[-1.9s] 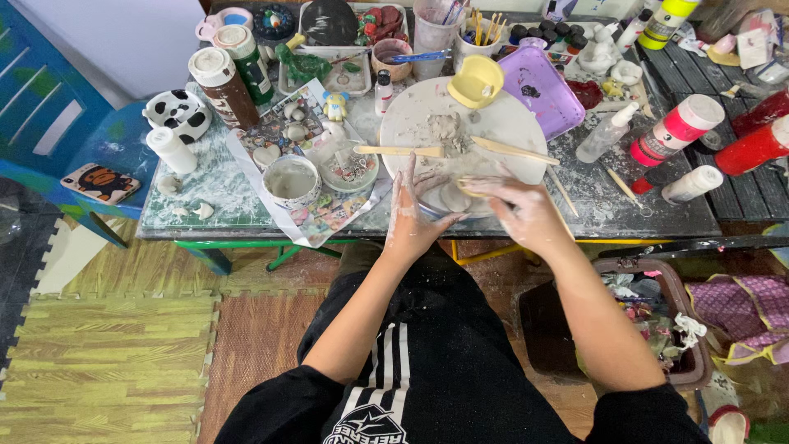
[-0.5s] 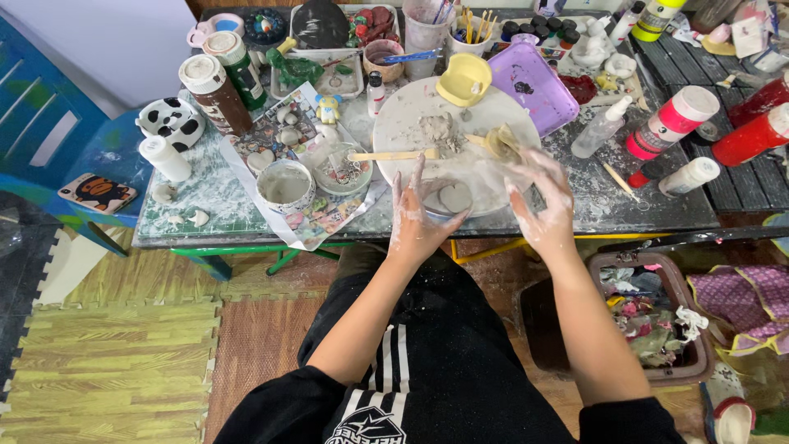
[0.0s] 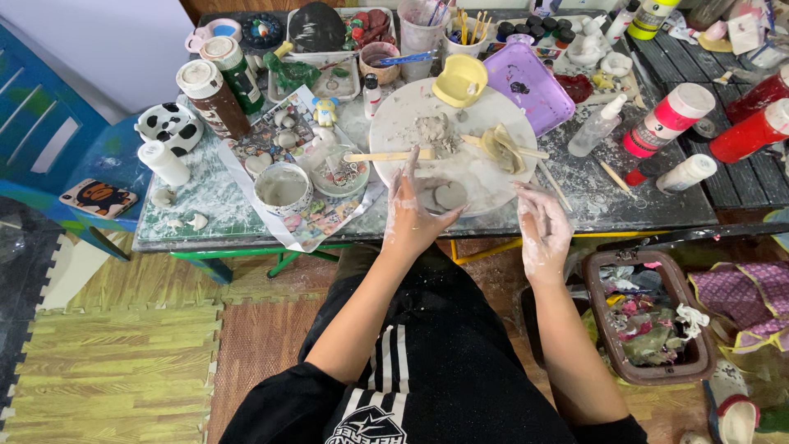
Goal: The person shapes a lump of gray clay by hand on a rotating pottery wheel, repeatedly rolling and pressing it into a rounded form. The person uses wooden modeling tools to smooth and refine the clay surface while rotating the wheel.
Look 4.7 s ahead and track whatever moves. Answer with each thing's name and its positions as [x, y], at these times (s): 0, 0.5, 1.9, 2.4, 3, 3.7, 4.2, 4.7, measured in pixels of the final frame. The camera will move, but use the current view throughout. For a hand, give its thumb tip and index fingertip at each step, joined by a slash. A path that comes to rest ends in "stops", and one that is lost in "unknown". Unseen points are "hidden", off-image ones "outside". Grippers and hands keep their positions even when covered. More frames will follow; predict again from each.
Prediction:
gray clay heart: [450, 195] [448, 193] [480, 231] [482, 218] [469, 211] [465, 221] [462, 216] [452, 194]
left hand: [463, 212]/[413, 148] [463, 203]/[412, 144] [485, 257]/[479, 207] [483, 259]/[478, 188] [442, 210]/[461, 207] [442, 213]/[457, 214] [439, 210]/[453, 209] [430, 202]/[449, 194]
right hand: [522, 211]/[521, 195] [517, 218]/[516, 204] [505, 244]/[468, 217] [485, 245]/[482, 192] [457, 235]/[498, 195] [454, 240]/[493, 202] [456, 243]/[499, 205] [448, 251]/[468, 208]

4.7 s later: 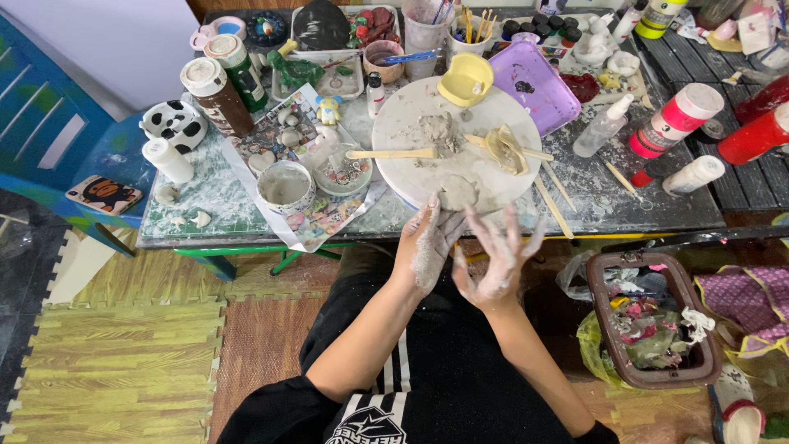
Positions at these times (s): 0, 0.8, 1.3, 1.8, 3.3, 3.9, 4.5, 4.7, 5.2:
gray clay heart: [457, 192] [456, 193] [463, 194] [465, 192] [468, 194] [467, 197] [463, 200] [461, 200] [478, 218]
left hand: [435, 201]/[455, 192] [432, 202]/[450, 192] [439, 204]/[456, 192] [439, 204]/[458, 195] [442, 205]/[459, 190] [441, 207]/[457, 193] [438, 204]/[459, 195] [435, 204]/[455, 195] [450, 215]/[470, 215]
right hand: [453, 250]/[474, 206] [463, 280]/[487, 219] [452, 274]/[484, 228] [452, 271]/[488, 233] [469, 249]/[501, 194] [462, 259]/[478, 193] [461, 269]/[493, 227] [458, 275]/[488, 240] [465, 243]/[532, 200]

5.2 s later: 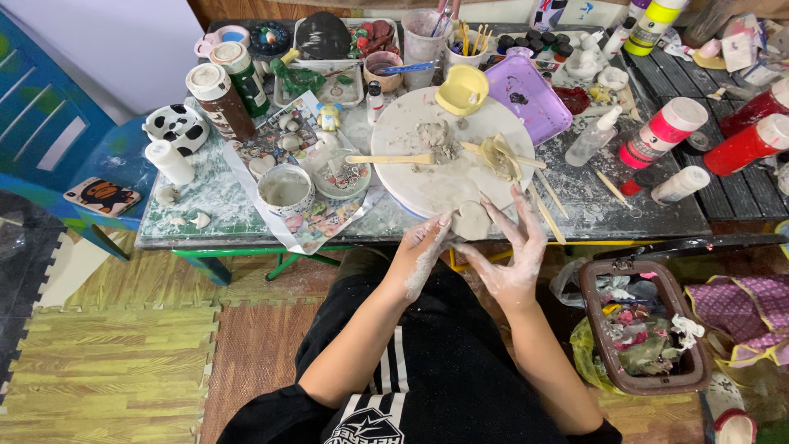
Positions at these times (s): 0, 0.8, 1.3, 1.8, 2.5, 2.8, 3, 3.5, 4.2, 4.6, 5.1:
gray clay heart: [471, 222] [477, 225] [474, 227] [474, 234] [472, 241] [471, 243] [474, 248] [478, 262] [471, 263] [471, 263] [472, 249]
left hand: [444, 220]/[463, 220] [449, 224]/[469, 221] [448, 229]/[464, 222] [449, 232]/[466, 228] [447, 230]/[471, 232] [445, 229]/[470, 232] [436, 222]/[462, 218] [466, 269]/[468, 236] [456, 270]/[467, 236] [450, 261]/[468, 242] [450, 248]/[466, 241]
right hand: [459, 247]/[523, 204] [470, 243]/[523, 202] [467, 246]/[523, 196] [461, 253]/[527, 199] [446, 258]/[522, 224] [452, 260]/[480, 221] [449, 264]/[504, 223] [462, 294]/[532, 220] [458, 293]/[523, 217] [455, 294]/[527, 218] [452, 266]/[522, 221]

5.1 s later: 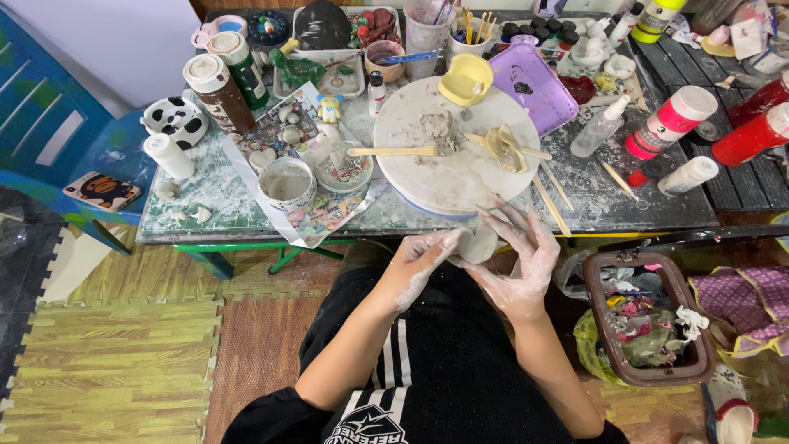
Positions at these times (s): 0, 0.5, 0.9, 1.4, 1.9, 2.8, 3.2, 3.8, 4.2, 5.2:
gray clay heart: [476, 243] [470, 241] [465, 234] [462, 229] [461, 228] [464, 189] [456, 174] [413, 181] hidden hidden
pale gray clay heart: [261, 158] [261, 158] [261, 158] [261, 158] [261, 158] [261, 158] [261, 158] [261, 158] [261, 158] [250, 144]
left hand: [454, 241]/[469, 234] [448, 232]/[465, 233] [452, 237]/[463, 228] [441, 234]/[455, 224] [424, 218]/[451, 213] [340, 211]/[335, 182] [211, 175]/[200, 155] [253, 169]/[225, 127] [264, 165]/[230, 128] [255, 157]/[218, 114]
right hand: [456, 260]/[529, 215] [452, 259]/[516, 219] [462, 261]/[509, 224] [458, 258]/[504, 206] [451, 246]/[496, 208] [461, 212]/[500, 164] [456, 197]/[486, 142] [406, 194]/[410, 146] [276, 139]/[271, 116] [245, 96]/[246, 100]

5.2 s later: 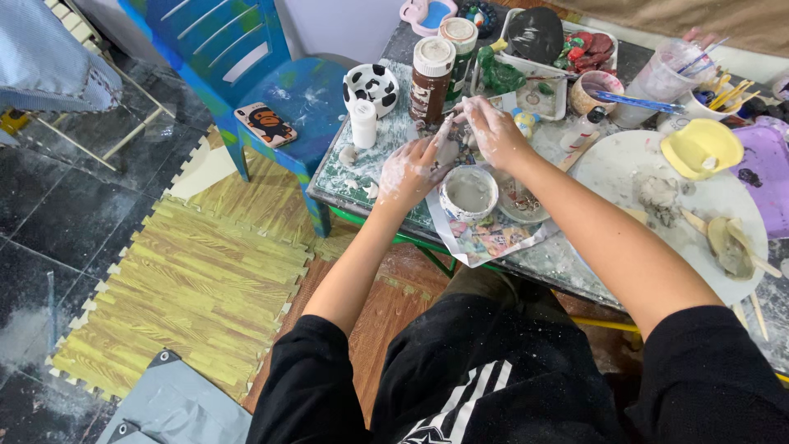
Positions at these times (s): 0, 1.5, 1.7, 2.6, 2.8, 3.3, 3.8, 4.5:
pale gray clay heart: [445, 152] [530, 195] [567, 223] [539, 198] [529, 194] [507, 177] [454, 150] [443, 157]
left hand: [449, 169]/[445, 120] [533, 228]/[481, 139] [560, 247]/[523, 177] [529, 218]/[526, 176] [520, 216]/[515, 176] [502, 197]/[475, 146] [456, 171]/[436, 111] [449, 175]/[435, 121]
right hand: [470, 108]/[461, 109] [564, 196]/[547, 195] [609, 194]/[590, 191] [604, 132]/[585, 141] [588, 124]/[570, 135] [531, 109]/[522, 115] [462, 111]/[466, 110] [450, 124]/[457, 120]

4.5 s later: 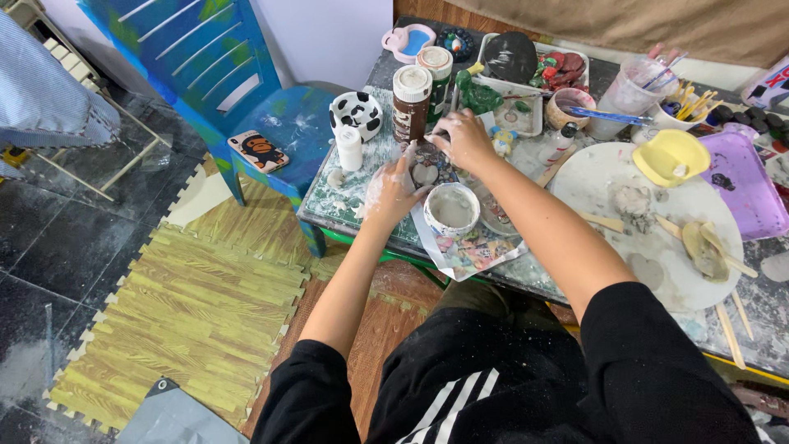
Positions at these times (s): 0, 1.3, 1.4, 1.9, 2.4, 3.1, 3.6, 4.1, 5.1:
gray clay heart: [646, 270] [646, 270] [646, 270] [642, 287] [649, 315] [676, 339] [678, 356] [685, 359] [677, 355]
pale gray clay heart: [424, 173] [525, 218] stops
left hand: [432, 189]/[415, 140] [637, 279]/[648, 264] [636, 278]/[654, 260] [632, 288]/[648, 256] [645, 310]/[657, 294] [677, 360]/[715, 327] [696, 391]/[733, 357] [693, 387]/[722, 354] [677, 366]/[712, 351]
right hand: [431, 141]/[438, 137] [668, 325]/[704, 293] [662, 324]/[700, 288] [659, 320]/[714, 296] [664, 343]/[757, 327] [682, 368]/[778, 342] [718, 390]/[675, 359] [700, 381]/[689, 368] [699, 383]/[685, 365]

